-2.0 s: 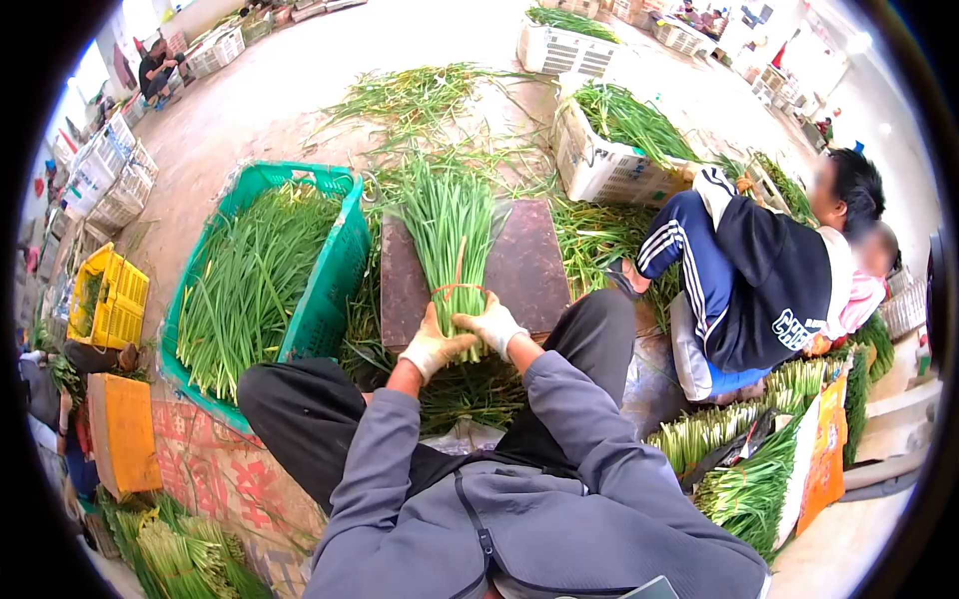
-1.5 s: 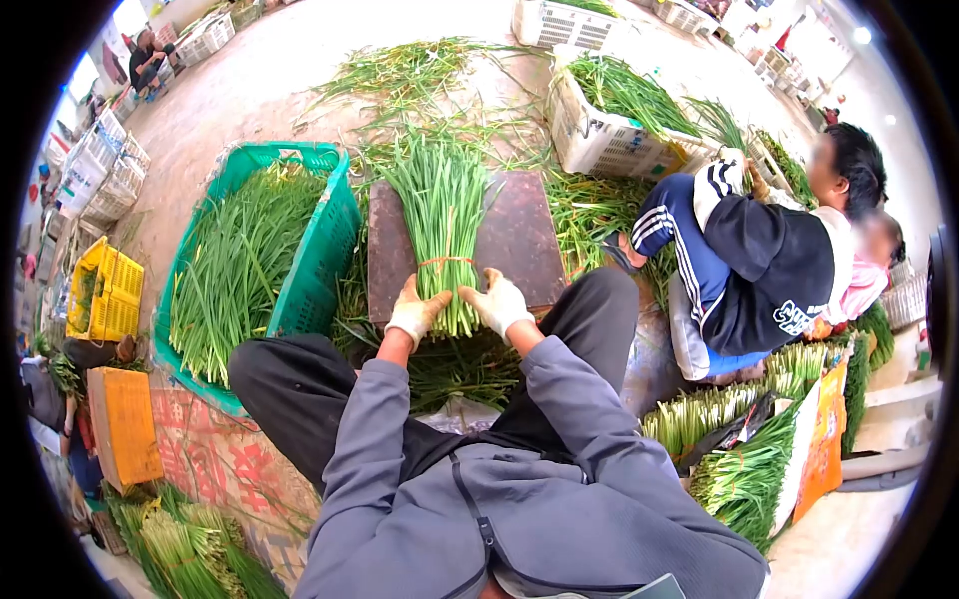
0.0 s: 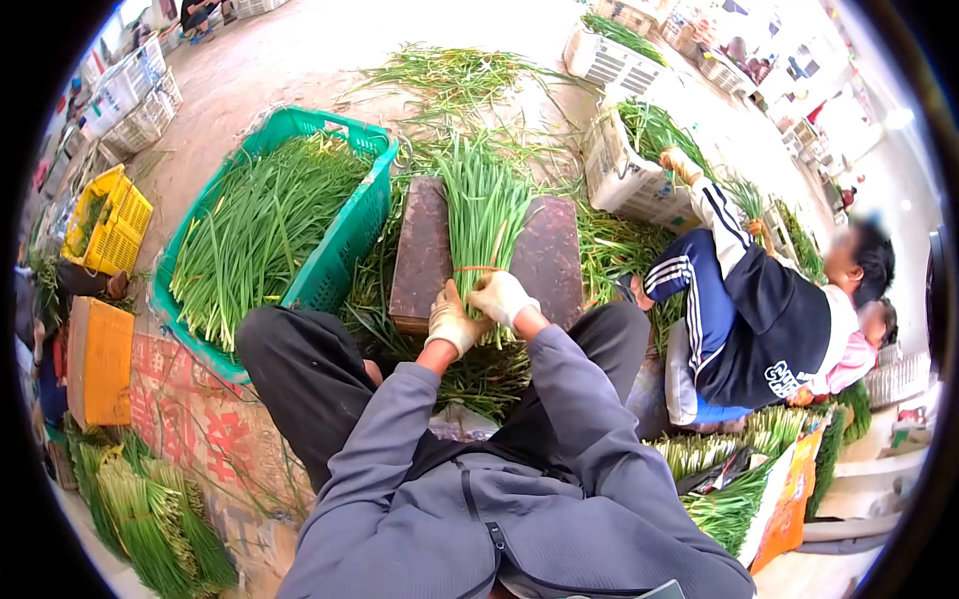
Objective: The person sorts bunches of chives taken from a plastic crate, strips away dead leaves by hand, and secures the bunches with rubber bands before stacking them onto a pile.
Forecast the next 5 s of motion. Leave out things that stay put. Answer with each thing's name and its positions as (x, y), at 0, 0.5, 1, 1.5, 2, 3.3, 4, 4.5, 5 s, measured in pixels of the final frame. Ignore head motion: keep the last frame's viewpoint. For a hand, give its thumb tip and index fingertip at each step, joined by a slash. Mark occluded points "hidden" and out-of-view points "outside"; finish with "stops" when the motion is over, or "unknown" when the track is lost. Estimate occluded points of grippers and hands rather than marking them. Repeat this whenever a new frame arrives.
chive bunch tied with red band: (482, 232) (483, 238) (480, 237) (473, 243) (483, 235) (559, 231) (513, 215) (518, 233) (513, 224)
left hand: (491, 322)/(448, 277) (428, 308)/(425, 280) (468, 275)/(445, 266) (480, 280)/(444, 260) (475, 288)/(461, 275) (482, 287)/(488, 261) (460, 307)/(450, 291) (462, 278)/(420, 239) (470, 298)/(453, 252)
right hand: (473, 298)/(480, 296) (473, 344)/(475, 328) (468, 312)/(479, 305) (470, 443)/(462, 429) (481, 285)/(493, 281) (463, 291)/(465, 251) (464, 295)/(472, 289) (495, 292)/(491, 294) (505, 275)/(507, 280)

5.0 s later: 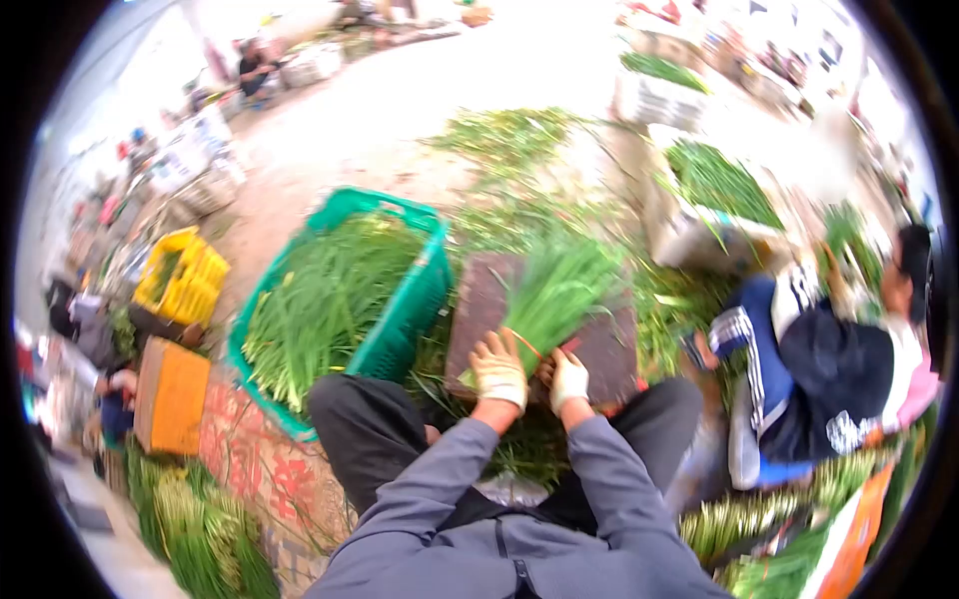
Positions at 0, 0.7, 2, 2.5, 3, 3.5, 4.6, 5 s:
chive bunch tied with red band: (551, 304) (554, 321) (840, 526) hidden outside outside hidden hidden
left hand: (518, 374)/(500, 331) (516, 391)/(488, 329) (713, 559)/(766, 449) (645, 363)/(648, 309) (635, 376)/(635, 318) (468, 317)/(464, 279) (279, 374)/(264, 343) (304, 384)/(267, 348)
right hand: (553, 350)/(555, 355) (512, 343)/(508, 349) (753, 535)/(782, 490) unknown

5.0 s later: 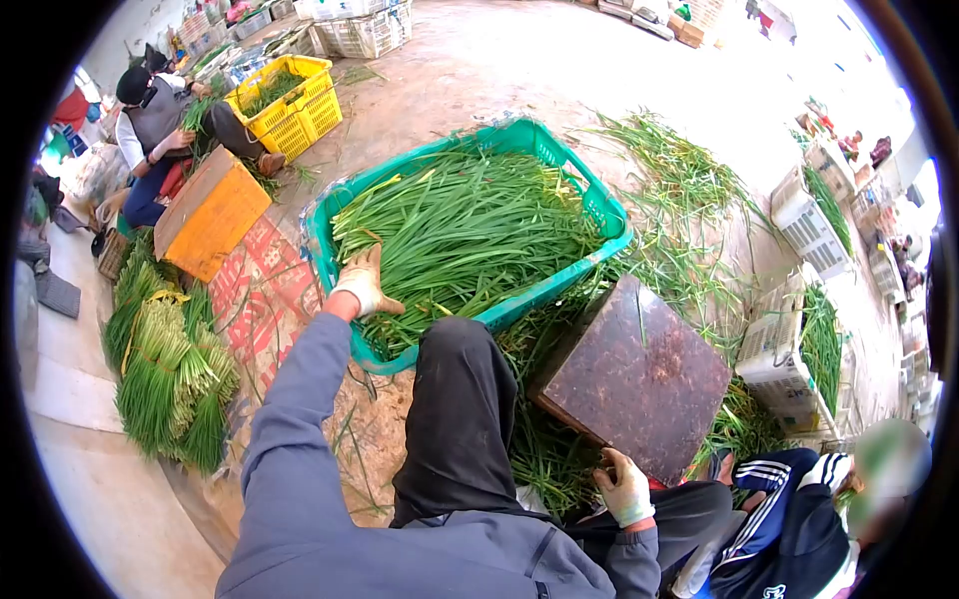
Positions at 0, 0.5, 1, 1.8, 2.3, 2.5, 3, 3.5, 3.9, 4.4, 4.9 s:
loose bunch of chives: (442, 247) (429, 240) (437, 244) (435, 251) (479, 324) (494, 332) (532, 359) (513, 321) (488, 327) (483, 367) (492, 369)
stripped chive leaves: hidden hidden hidden hidden hidden hidden hidden hidden (600, 470) (655, 472) (602, 478)
left hand: (399, 310)/(374, 243) (377, 274)/(374, 239) (372, 276)/(371, 239) (436, 297)/(448, 302) (507, 384)/(515, 383) (524, 404)/(534, 400) (526, 406)/(542, 404) (546, 339)/(549, 330) (523, 363)/(528, 297) (487, 387)/(510, 320) (494, 386)/(520, 320)
right hand: (596, 475)/(607, 451) (591, 477)/(598, 456) (585, 477)/(592, 457) (485, 308)/(466, 330) (518, 391)/(516, 391) (508, 435)/(524, 412) (539, 451)/(546, 429) (571, 478)/(580, 465) (614, 441)/(604, 435) (698, 440)/(687, 441) (606, 466)/(608, 440)

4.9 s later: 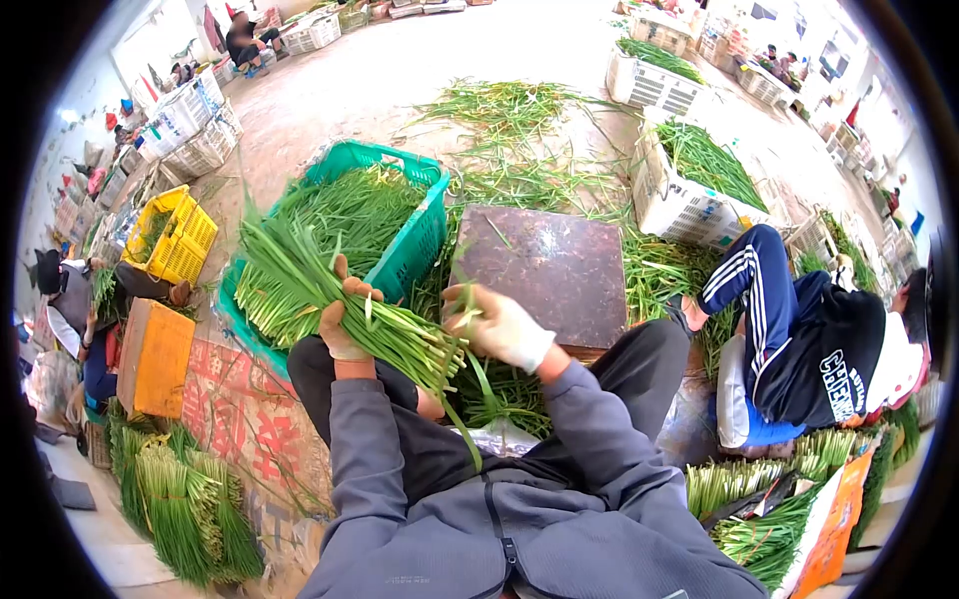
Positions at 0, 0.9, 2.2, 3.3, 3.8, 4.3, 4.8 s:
stripped chive leaves: (470, 337) (488, 360) (517, 293) (468, 314) (605, 168) hidden hidden
left hand: (337, 306)/(342, 258) (339, 310)/(345, 263) (337, 310)/(331, 270) (327, 308)/(327, 269) (305, 299)/(301, 264) (325, 302)/(326, 264) (319, 299)/(319, 267)
right hand: (459, 321)/(455, 304) (470, 353)/(469, 347) (493, 306)/(488, 306) (460, 329)/(462, 321) (605, 165)/(622, 165) (457, 310)/(459, 307) (489, 367)/(487, 360)

